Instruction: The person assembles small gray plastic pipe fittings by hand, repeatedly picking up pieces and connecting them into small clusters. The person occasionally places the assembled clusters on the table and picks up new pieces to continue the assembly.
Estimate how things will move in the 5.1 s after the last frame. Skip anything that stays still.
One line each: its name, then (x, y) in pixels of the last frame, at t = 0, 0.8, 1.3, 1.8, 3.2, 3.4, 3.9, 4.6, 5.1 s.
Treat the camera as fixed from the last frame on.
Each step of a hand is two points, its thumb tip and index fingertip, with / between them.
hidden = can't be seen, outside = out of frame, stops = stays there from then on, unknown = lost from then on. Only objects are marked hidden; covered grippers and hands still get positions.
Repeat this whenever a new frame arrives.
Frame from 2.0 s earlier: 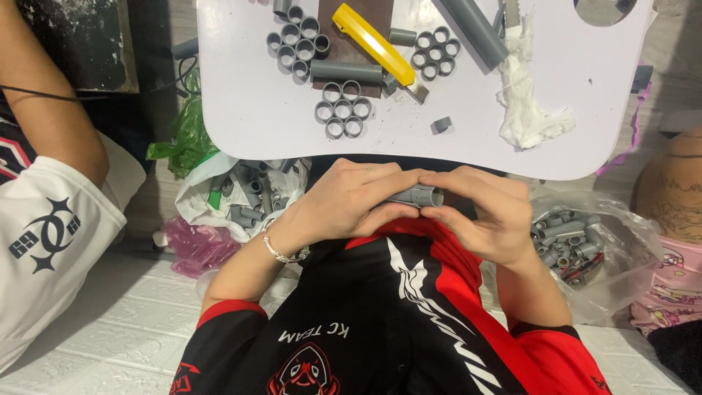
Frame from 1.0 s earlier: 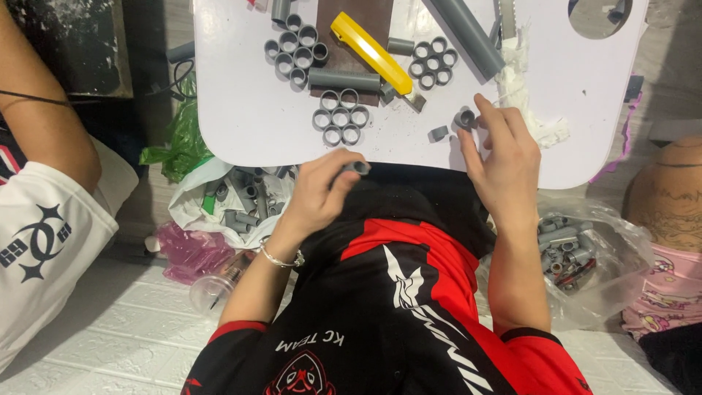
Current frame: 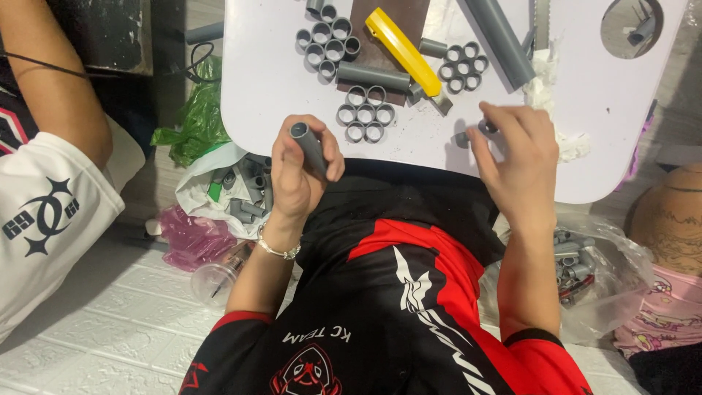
narrow gray plastic pipe: (309, 149) (293, 103) (298, 104) (304, 114) (360, 117) (361, 119) (374, 122) (495, 92) (552, 138)
larger gray seven-ring cluster: (365, 114) (365, 114) (365, 114) (365, 114) (359, 119) (360, 122) (374, 124) (395, 127) (413, 175)
left hand: (286, 137)/(322, 126) (312, 105)/(301, 83) (328, 113)/(306, 95) (338, 119)/(321, 102) (369, 129)/(356, 122) (371, 128)/(361, 119) (368, 127)/(363, 120) (372, 132)/(374, 103) (362, 112)/(363, 91)
right hand: (472, 125)/(480, 106) (460, 103)/(474, 85) (475, 99)/(481, 84) (474, 98)/(478, 88) (368, 145)/(378, 124) (374, 145)/(388, 113) (386, 152)/(382, 129) (525, 95)/(526, 94) (584, 147)/(588, 146)

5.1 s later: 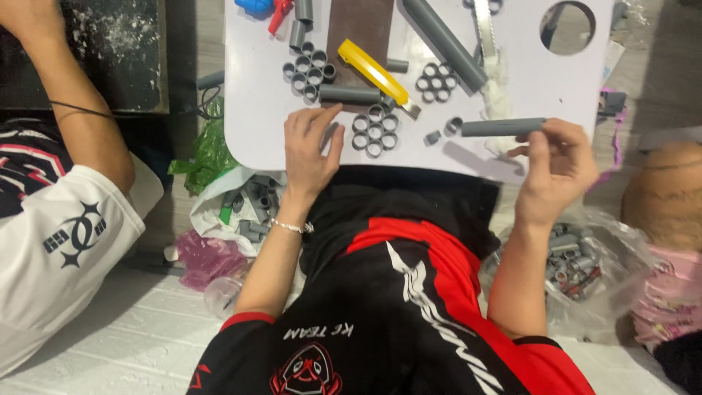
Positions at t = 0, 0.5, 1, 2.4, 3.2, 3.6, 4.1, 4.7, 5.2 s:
narrow gray plastic pipe: (507, 127) (410, 181) (368, 155) (332, 131) (336, 149) stops
left hand: (341, 124)/(340, 105) (400, 184)/(402, 159) (384, 159)/(383, 136) (346, 131)/(335, 113) (348, 146)/(337, 128) stops
right hand: (534, 131)/(537, 130) (430, 178)/(429, 173) (451, 171)/(451, 153) (494, 138)/(492, 136) (494, 150)/(491, 151) (496, 154)/(494, 153) stops

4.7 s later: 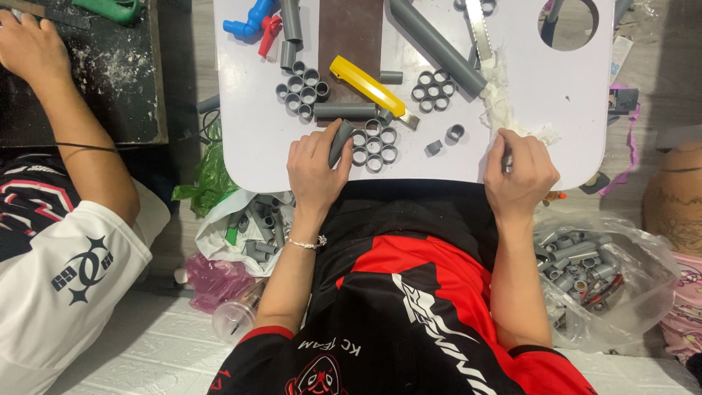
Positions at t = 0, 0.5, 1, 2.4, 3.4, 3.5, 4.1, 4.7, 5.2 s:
smaller gray seven-ring cluster: (433, 91) (433, 91) (433, 91) (433, 91) (433, 91) (433, 91) (433, 91) (433, 91) (417, 89)
right hand: (504, 134)/(501, 135) (503, 135)/(501, 134) (503, 134)/(500, 134) (501, 135)/(499, 136) (500, 135)/(498, 136) (500, 135)/(498, 135) (476, 129)/(479, 125) (432, 111)/(438, 96) (425, 104)/(432, 91)

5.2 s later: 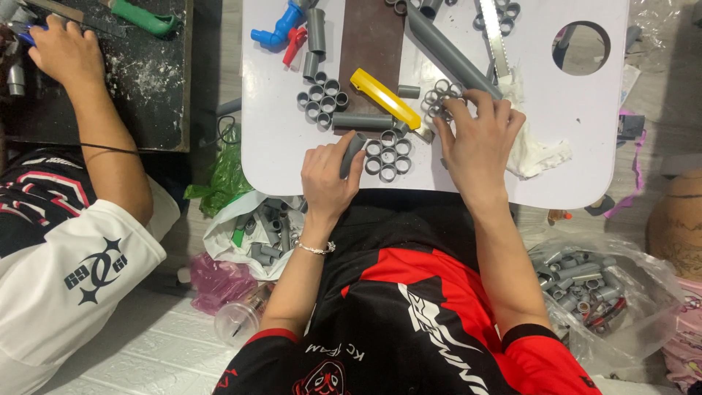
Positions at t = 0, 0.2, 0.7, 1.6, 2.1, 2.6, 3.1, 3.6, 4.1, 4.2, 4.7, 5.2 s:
narrow gray plastic pipe: (351, 155) (341, 164) (388, 202) (382, 199) (385, 195) (400, 181) (399, 184) (395, 199) (390, 208) (391, 208) (394, 207) (392, 201)
smaller gray seven-ring cluster: (442, 101) (441, 110) (435, 179) (414, 191) (413, 190) (418, 184) (413, 184) (419, 191) (424, 197) (427, 195) (419, 201) (420, 192)
left hand: (364, 150)/(354, 136) (353, 159)/(347, 141) (404, 207)/(402, 184) (402, 200)/(401, 181) (403, 199)/(405, 180) (410, 189)/(412, 176) (403, 190)/(400, 187) (410, 201)/(412, 187) (408, 206)/(404, 198) (410, 207)/(407, 198) (410, 205)/(406, 199) (410, 201)/(408, 189)
right hand: (440, 118)/(448, 105) (437, 132)/(445, 112) (440, 203)/(443, 187) (414, 201)/(414, 179) (410, 204)/(414, 181) (420, 198)/(424, 175) (419, 200)/(424, 179) (423, 207)/(423, 185) (429, 210)/(436, 196) (425, 210)/(435, 196) (418, 212)/(423, 198) (423, 209)/(428, 192)

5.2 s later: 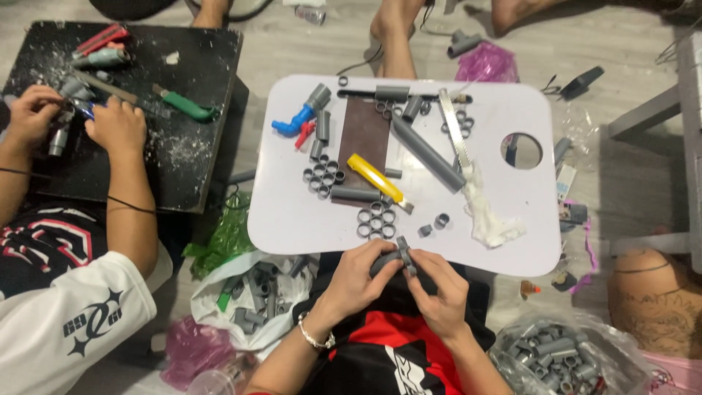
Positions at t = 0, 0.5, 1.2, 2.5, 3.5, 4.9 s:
smaller gray seven-ring cluster: (406, 257) (408, 252) (403, 254) (408, 252) (406, 252) (413, 269)
left hand: (398, 262)/(396, 252) (398, 263)/(402, 248) (396, 260)/(394, 259) (400, 260)/(399, 242) (401, 260)/(399, 247) (407, 281)/(407, 261)
right hand: (409, 271)/(412, 255) (411, 267)/(412, 252) (407, 272)/(407, 253) (407, 273)/(413, 250) (407, 274)/(411, 251) (416, 284)/(417, 269)

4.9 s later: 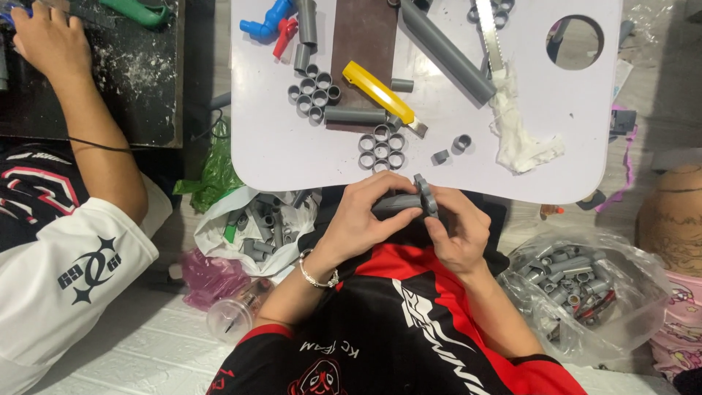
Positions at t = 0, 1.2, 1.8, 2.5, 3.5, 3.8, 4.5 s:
smaller gray seven-ring cluster: (426, 196) (433, 204) (434, 207) (431, 205) (428, 207) (442, 206) (451, 206)
right hand: (428, 214)/(430, 196) (427, 226)/(436, 198) (428, 227)/(442, 198) (434, 226)/(438, 204) (425, 227)/(428, 206) (438, 231)/(454, 194) (460, 222)/(453, 201)

